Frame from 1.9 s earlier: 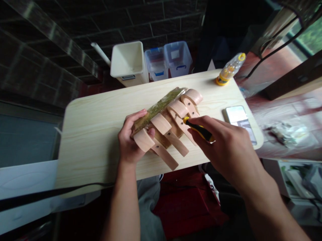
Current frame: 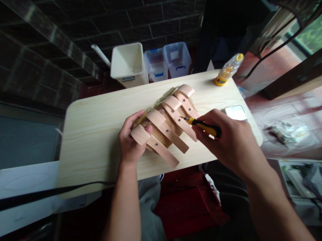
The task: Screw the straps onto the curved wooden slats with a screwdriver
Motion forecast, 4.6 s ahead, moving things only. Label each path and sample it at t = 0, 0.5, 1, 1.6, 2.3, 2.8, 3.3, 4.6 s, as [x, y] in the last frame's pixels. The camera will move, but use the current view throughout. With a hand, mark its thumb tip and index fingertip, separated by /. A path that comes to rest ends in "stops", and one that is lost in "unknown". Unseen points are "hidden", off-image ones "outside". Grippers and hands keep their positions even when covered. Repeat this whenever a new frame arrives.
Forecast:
wooden rack with curved slats: [164, 123] [162, 122] [163, 124] [162, 123] [163, 124] [161, 127] stops
yellow and black screwdriver: [201, 125] [195, 126] [193, 129] [196, 127] [200, 126] [207, 120] [203, 122] [206, 122]
right hand: [196, 130]/[198, 128] [192, 130]/[192, 127] [191, 131]/[191, 130] [193, 132]/[193, 126] [194, 127]/[197, 128] [206, 124]/[205, 122] [202, 125]/[198, 123] [202, 122]/[206, 125]

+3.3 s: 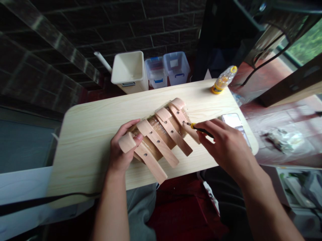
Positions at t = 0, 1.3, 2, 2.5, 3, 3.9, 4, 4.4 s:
wooden rack with curved slats: [156, 136] [159, 135] [159, 137] [162, 139] [162, 139] [163, 137] [163, 137] [159, 130]
yellow and black screwdriver: [199, 130] [202, 129] [199, 126] [202, 126] [202, 126] [199, 127] [201, 127] [190, 135]
left hand: [141, 135]/[137, 121] [147, 139]/[141, 122] [144, 135]/[139, 122] [147, 138]/[142, 123] [147, 138]/[142, 123] [148, 137]/[144, 123] [148, 136]/[143, 123] [144, 133]/[136, 120]
right hand: [199, 133]/[194, 131] [198, 130]/[202, 133] [201, 132]/[196, 125] [203, 131]/[195, 123] [204, 131]/[194, 123] [198, 131]/[193, 123] [199, 132]/[193, 123] [189, 139]/[183, 133]

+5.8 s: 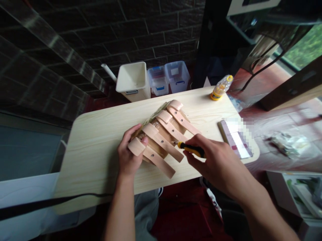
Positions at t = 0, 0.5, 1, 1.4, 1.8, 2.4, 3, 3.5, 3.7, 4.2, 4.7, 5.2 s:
wooden rack with curved slats: [160, 137] [163, 135] [162, 135] [165, 136] [162, 134] [165, 135] [163, 130] stops
yellow and black screwdriver: [189, 149] [177, 153] [174, 153] [177, 155] [176, 153] [177, 152] [168, 167] [165, 160] [164, 160] [163, 160] [164, 160] [178, 148]
right hand: [188, 153]/[186, 150] [177, 157]/[176, 156] [177, 156]/[173, 158] [175, 156]/[174, 159] [173, 155]/[174, 154] [175, 155]/[177, 156] [171, 168]/[168, 169] [171, 165]/[162, 167] [170, 167]/[161, 168] [168, 166]/[161, 165] [172, 166]/[162, 166] [180, 152]/[174, 148]

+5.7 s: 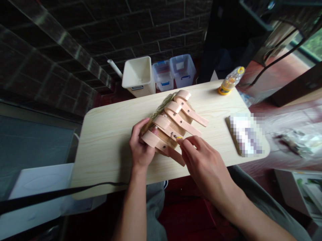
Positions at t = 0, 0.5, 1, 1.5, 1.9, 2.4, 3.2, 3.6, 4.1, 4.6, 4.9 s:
wooden rack with curved slats: [170, 125] [171, 127] [170, 129] [171, 130] [172, 132] [172, 131] [170, 134] [173, 135] stops
yellow and black screwdriver: [181, 141] [187, 143] [202, 131] [199, 133] [195, 133] [201, 134] [213, 128] [212, 129] [220, 126] [213, 123] [207, 126]
left hand: [157, 131]/[150, 121] [159, 132]/[151, 121] [158, 131]/[150, 120] [158, 131]/[151, 121] [159, 133]/[152, 121] [160, 134]/[153, 123] [158, 134]/[152, 122] [159, 137]/[154, 123] stops
right hand: [182, 148]/[178, 146] [184, 145]/[183, 143] [201, 135]/[199, 132] [199, 137]/[194, 135] [198, 140]/[190, 136] [199, 136]/[198, 135] [212, 132]/[208, 128] [210, 132]/[205, 128] [214, 128]/[212, 126] [211, 126]/[206, 122] [206, 129]/[200, 122]

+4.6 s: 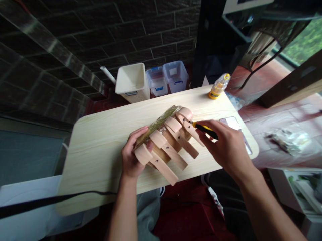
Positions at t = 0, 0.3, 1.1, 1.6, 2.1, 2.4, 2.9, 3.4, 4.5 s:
yellow and black screwdriver: [202, 129] [197, 132] [201, 131] [193, 138] [191, 139] [191, 141] [191, 141] [194, 141] [177, 151]
right hand: [200, 131]/[196, 128] [196, 134]/[189, 128] [194, 132]/[193, 128] [189, 142]/[188, 139] [190, 142]/[185, 144] [190, 142]/[185, 140] [190, 142]/[184, 140] [189, 142]/[188, 140] [176, 155]/[168, 148]

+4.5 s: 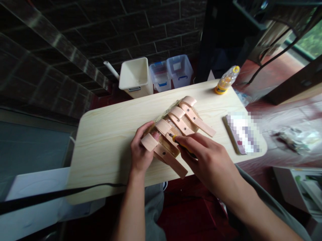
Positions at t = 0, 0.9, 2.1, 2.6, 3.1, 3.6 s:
wooden rack with curved slats: [173, 131] [175, 132] [170, 124] [173, 121] [173, 122] [175, 124]
yellow and black screwdriver: [183, 146] [185, 145] [181, 149] [176, 151] [176, 151] [179, 157]
left hand: [157, 133]/[152, 123] [160, 134]/[154, 124] [151, 131]/[149, 123] [157, 135]/[150, 120] [158, 134]/[150, 120] [160, 138]/[152, 122]
right hand: [182, 150]/[174, 142] [180, 149]/[179, 145] [178, 154]/[177, 150] [176, 155]/[170, 150] [177, 157]/[170, 153] [172, 157]/[172, 157]

